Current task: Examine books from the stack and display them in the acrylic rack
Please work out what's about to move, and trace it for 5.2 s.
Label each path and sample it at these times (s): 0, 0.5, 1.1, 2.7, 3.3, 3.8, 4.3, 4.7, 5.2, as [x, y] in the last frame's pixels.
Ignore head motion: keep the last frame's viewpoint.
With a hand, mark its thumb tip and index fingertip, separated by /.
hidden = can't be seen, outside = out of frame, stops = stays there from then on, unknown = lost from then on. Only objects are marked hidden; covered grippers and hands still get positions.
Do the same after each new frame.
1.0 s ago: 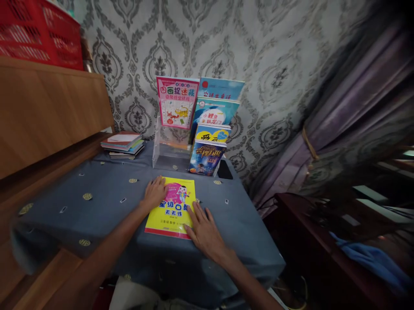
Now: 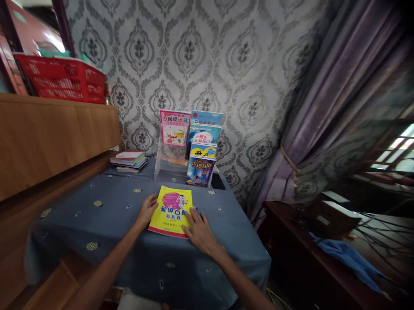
yellow math workbook: [172, 210] [172, 209] [172, 202] [172, 114] [174, 118] [176, 124] stops
left hand: [158, 203]/[158, 195] [160, 205]/[161, 198] [157, 199]/[157, 189] [162, 117]/[161, 114] [163, 122]/[164, 119] [167, 125]/[165, 121] [168, 125]/[169, 121] stops
right hand: [183, 227]/[184, 213] [184, 228]/[185, 213] [186, 205]/[185, 204] [186, 117]/[184, 118] unknown

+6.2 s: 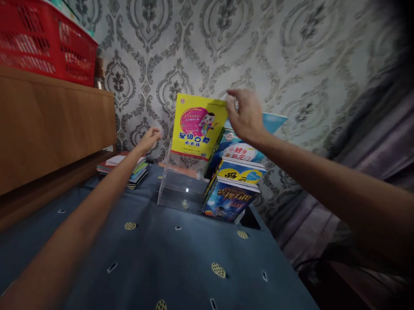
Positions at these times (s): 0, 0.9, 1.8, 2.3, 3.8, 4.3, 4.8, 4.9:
picture puzzle book with reddish-brown back: [116, 160] [121, 165] [122, 236] [144, 272] [223, 308] [224, 307] outside outside
left hand: [160, 136]/[160, 135] [124, 177]/[129, 173] [119, 223]/[122, 212] [132, 252]/[134, 232] [196, 264]/[198, 250] [156, 232]/[152, 219] [181, 237]/[186, 220] [181, 238]/[185, 222]
right hand: [225, 102]/[220, 99] [183, 262]/[174, 252] [182, 260]/[174, 255] [183, 258]/[174, 253] [210, 237]/[205, 230] [211, 238]/[204, 233] [192, 249]/[181, 232] [191, 249]/[181, 231]

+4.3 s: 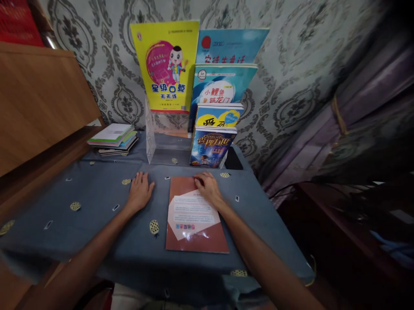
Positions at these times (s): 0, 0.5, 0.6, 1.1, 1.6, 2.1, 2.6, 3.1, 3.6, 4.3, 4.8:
picture puzzle book with reddish-brown back: [194, 213] [193, 213] [194, 213] [195, 214] [194, 213] [193, 213] [193, 214] [194, 214] [193, 214] [194, 210] [189, 202]
left hand: [151, 183]/[147, 175] [170, 182]/[173, 169] [170, 183]/[173, 171] [170, 184]/[174, 173] [171, 185]/[177, 176] [187, 187]/[195, 183] [197, 189]/[212, 185] [201, 192]/[215, 193] [201, 198]/[217, 201] [219, 260]/[223, 221] [212, 240]/[216, 208]
right hand: [196, 179]/[192, 177] [178, 188]/[169, 178] [177, 188]/[169, 178] [188, 189]/[184, 179] [208, 183]/[201, 176] [213, 174]/[206, 168] [212, 174]/[205, 169] [211, 174]/[205, 171] [212, 175]/[206, 171] [210, 176]/[205, 171] [205, 183]/[198, 178]

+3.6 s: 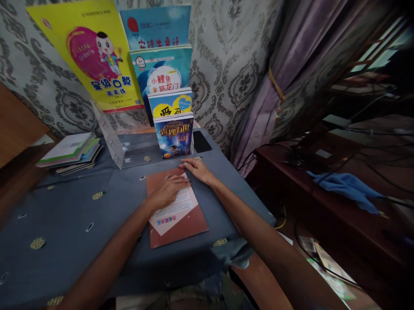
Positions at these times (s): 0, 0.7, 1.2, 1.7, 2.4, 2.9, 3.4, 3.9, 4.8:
picture puzzle book with reddish-brown back: [174, 206] [173, 202] [167, 195] [167, 196] [168, 196] [167, 196] [167, 196] [166, 194] [161, 198]
left hand: [178, 188]/[192, 186] [201, 239]/[200, 202] [193, 223]/[192, 193] [147, 180]/[149, 174] [170, 172]/[174, 165] [171, 173]/[179, 168] [174, 186]/[185, 183] [183, 218]/[198, 217] [161, 246]/[170, 229]
right hand: [184, 164]/[178, 161] [183, 165]/[177, 162] [179, 173]/[171, 170] [179, 178]/[172, 173] [178, 178]/[172, 174] [181, 171]/[173, 168] [181, 168]/[174, 165] [180, 169]/[173, 166] [183, 233]/[172, 217]

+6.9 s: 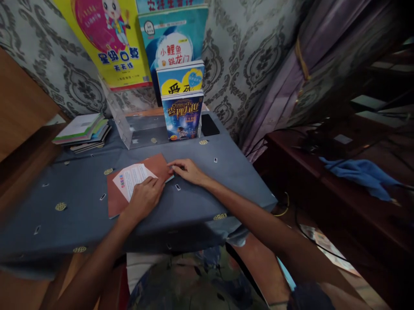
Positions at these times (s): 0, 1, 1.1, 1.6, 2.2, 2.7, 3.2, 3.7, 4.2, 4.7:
picture puzzle book with reddish-brown back: [138, 182] [139, 183] [140, 182] [153, 180] [151, 181] [150, 181] [150, 179] [143, 184] [151, 206] [154, 176]
left hand: [163, 184]/[164, 184] [150, 184]/[155, 179] [135, 180]/[137, 173] [138, 193]/[133, 194] [172, 202]/[169, 199] [165, 197]/[171, 191] [154, 195]/[155, 187] [153, 211]/[152, 198] [151, 234]/[159, 219] [110, 179]/[122, 185]
right hand: [172, 167]/[164, 167] [172, 187]/[167, 182] [174, 187]/[167, 182] [167, 153]/[161, 155] [172, 176]/[161, 174] [176, 185]/[167, 184] [177, 204]/[172, 198] [177, 168]/[169, 167] [179, 207]/[177, 190] [178, 185]/[180, 182]

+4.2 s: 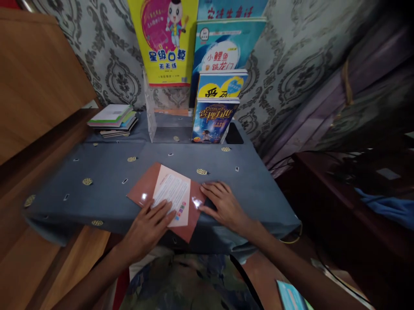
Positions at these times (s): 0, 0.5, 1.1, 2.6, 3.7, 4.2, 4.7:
picture puzzle book with reddish-brown back: [169, 198] [191, 169] [161, 180] [159, 172] stops
left hand: [166, 224]/[177, 213] [158, 162]/[161, 171] [170, 163]/[169, 164] [180, 177]/[181, 178] stops
right hand: [197, 206]/[196, 189] [211, 183]/[210, 181] [196, 171]/[201, 179] [190, 160]/[186, 168] [189, 167]/[192, 177] [179, 150]/[178, 155] [185, 164]/[180, 165]

